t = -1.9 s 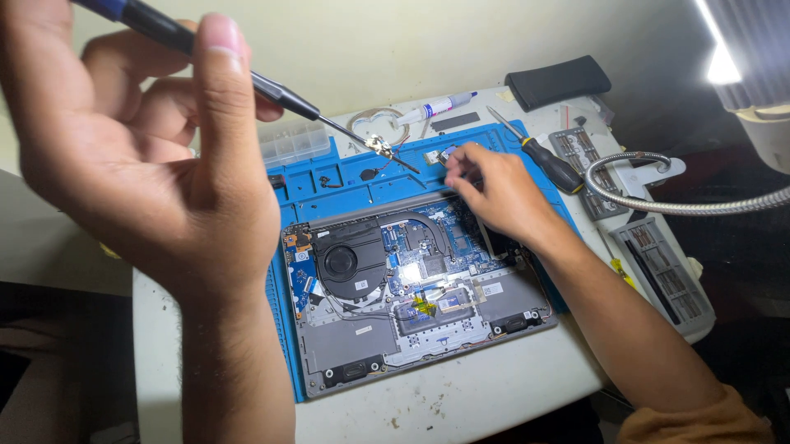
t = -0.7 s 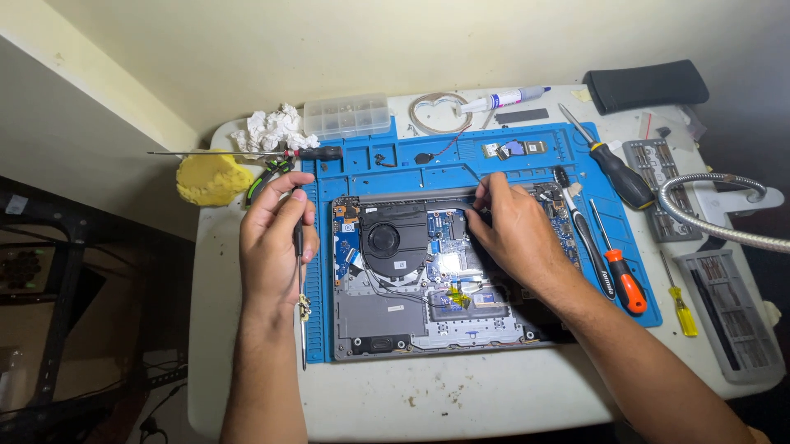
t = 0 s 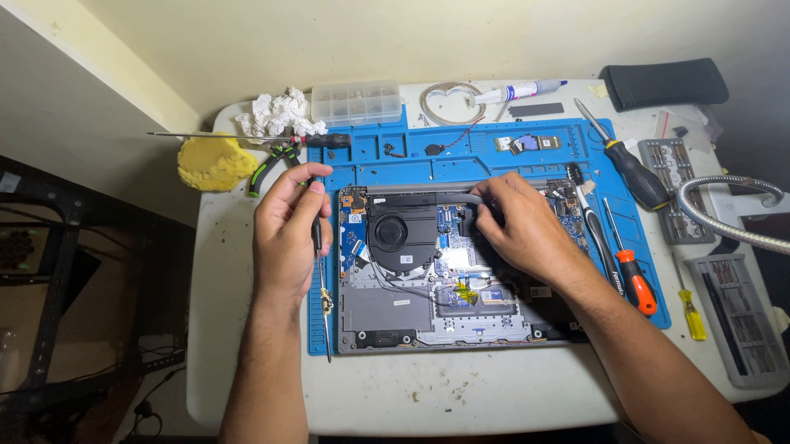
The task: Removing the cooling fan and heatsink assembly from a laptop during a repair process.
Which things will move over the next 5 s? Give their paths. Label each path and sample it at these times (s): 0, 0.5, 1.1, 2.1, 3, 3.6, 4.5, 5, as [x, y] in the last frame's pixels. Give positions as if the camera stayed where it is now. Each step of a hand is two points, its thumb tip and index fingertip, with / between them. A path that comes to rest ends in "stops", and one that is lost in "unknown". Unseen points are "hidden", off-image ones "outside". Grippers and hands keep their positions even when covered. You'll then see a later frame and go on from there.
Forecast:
black laptop cooling fan: [401, 237] [401, 237] [401, 237] [397, 246] [425, 261] [472, 308] [554, 327] [546, 299]
black heatsink with curved heat pipe: [462, 199] [461, 199] [449, 198] [432, 209] [486, 244] [529, 275] [623, 316] [614, 301]
left hand: [315, 186]/[327, 170] [326, 189]/[340, 173] [325, 191]/[342, 174] [323, 192]/[342, 175] [319, 190]/[337, 172] [331, 191]/[342, 175] [327, 224]/[317, 203] [330, 226]/[312, 203]
right hand: [479, 208]/[474, 197] [476, 198]/[475, 204] [455, 192]/[450, 193] [413, 204]/[430, 217] [450, 237]/[455, 238] [503, 284]/[517, 290] [600, 306]/[588, 318] [590, 282]/[577, 299]

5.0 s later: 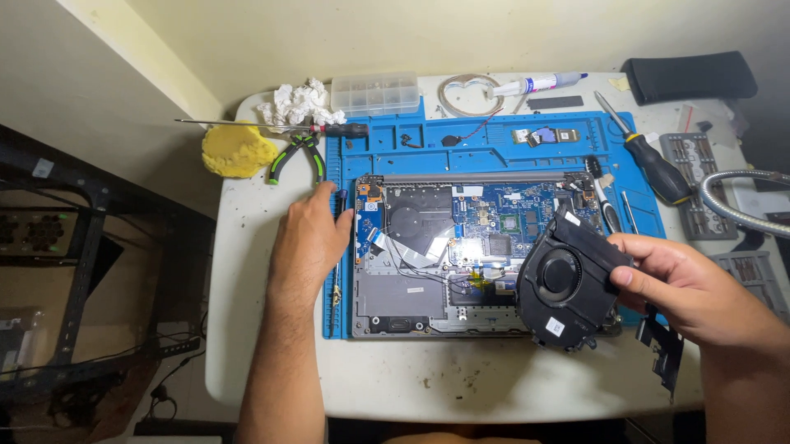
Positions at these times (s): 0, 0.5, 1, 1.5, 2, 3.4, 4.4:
black laptop cooling fan: [564, 287] [510, 268] [498, 282] [502, 294] [499, 304] [503, 316] [511, 357]
black heatsink with curved heat pipe: [636, 290] [579, 289] [562, 279] [559, 288] [573, 337] [566, 342] [538, 381]
left hand: [350, 211]/[333, 189] [484, 264]/[493, 243] [482, 255]/[488, 260] [487, 263]/[490, 277] [485, 269]/[483, 285] [495, 270]/[478, 293] [498, 335]/[515, 337]
right hand: [610, 272]/[596, 288] [557, 266]/[537, 267] [539, 288]/[542, 280] [532, 272]/[540, 258] [529, 267]/[526, 258] [529, 277]/[530, 265] [546, 375]/[536, 353]

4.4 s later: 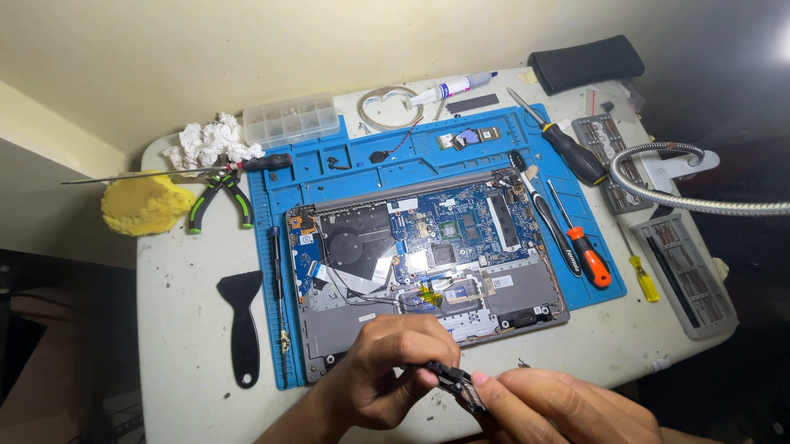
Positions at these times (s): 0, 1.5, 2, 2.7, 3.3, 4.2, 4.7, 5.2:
black laptop cooling fan: [452, 387] [449, 415] [511, 427] [497, 413] [458, 377] [493, 409] [493, 417] [487, 418]
black heatsink with curved heat pipe: [481, 407] [507, 390] [583, 401] [549, 367] [522, 372] [537, 389] [531, 388] [524, 387]
left hand: [431, 372]/[452, 366] [413, 360]/[426, 360] [227, 236]/[228, 245] [246, 235]/[241, 246] [450, 342]/[460, 339] [486, 385]/[477, 383] [482, 381]/[473, 391] [474, 373]/[462, 390]
right hand: [489, 398]/[475, 379] [468, 409]/[463, 376] [574, 422]/[554, 379] [532, 387]/[529, 350] [486, 320]/[475, 309] [507, 373]/[509, 353] [508, 374]/[509, 359] [506, 378]/[504, 360]

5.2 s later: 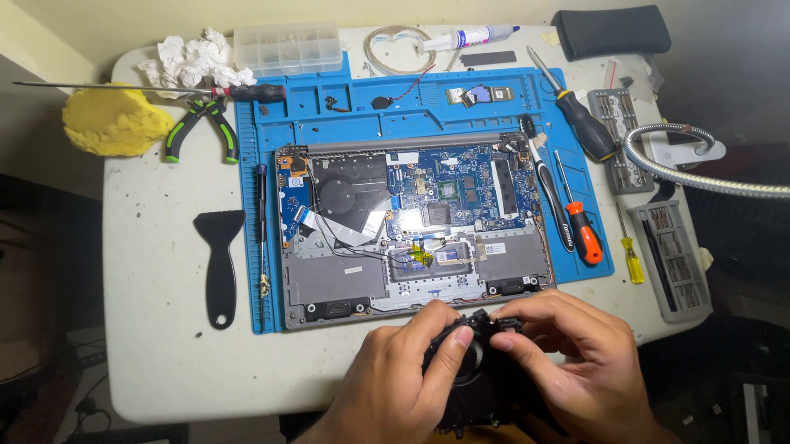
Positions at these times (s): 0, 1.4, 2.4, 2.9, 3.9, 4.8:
black laptop cooling fan: [472, 376] [453, 365] [446, 352] [413, 331] [366, 322] [156, 210]
black heatsink with curved heat pipe: [512, 349] [514, 372] [516, 372] [562, 363] [554, 334] [536, 286]
left hand: [463, 332]/[448, 348] [447, 316]/[428, 341] [443, 301]/[430, 328] [406, 313]/[396, 309] [354, 339]/[331, 329] [124, 213]/[108, 201]
right hand: [495, 339]/[495, 322] [497, 370]/[505, 359] [512, 345]/[514, 350] [575, 327]/[568, 316] [567, 316]/[550, 292] [542, 264]/[523, 247]

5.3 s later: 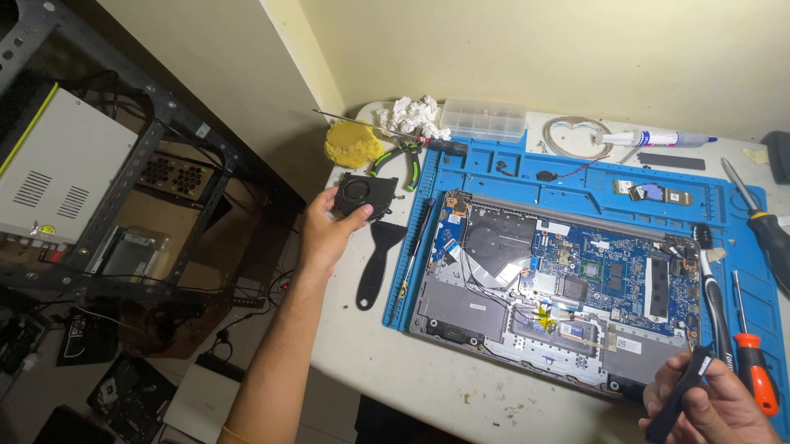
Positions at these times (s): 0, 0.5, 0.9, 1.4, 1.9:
black heatsink with curved heat pipe: [675, 403] [662, 396] [548, 364] [411, 281] [353, 221]
left hand: [369, 208]/[340, 188] [381, 219]/[339, 182] [548, 419]/[537, 370] [414, 307]/[403, 284] [366, 229]/[353, 219]
right hand: [686, 389]/[668, 360] [677, 384]/[660, 357] [588, 353]/[585, 340] [593, 359]/[575, 345] [687, 429]/[691, 402]

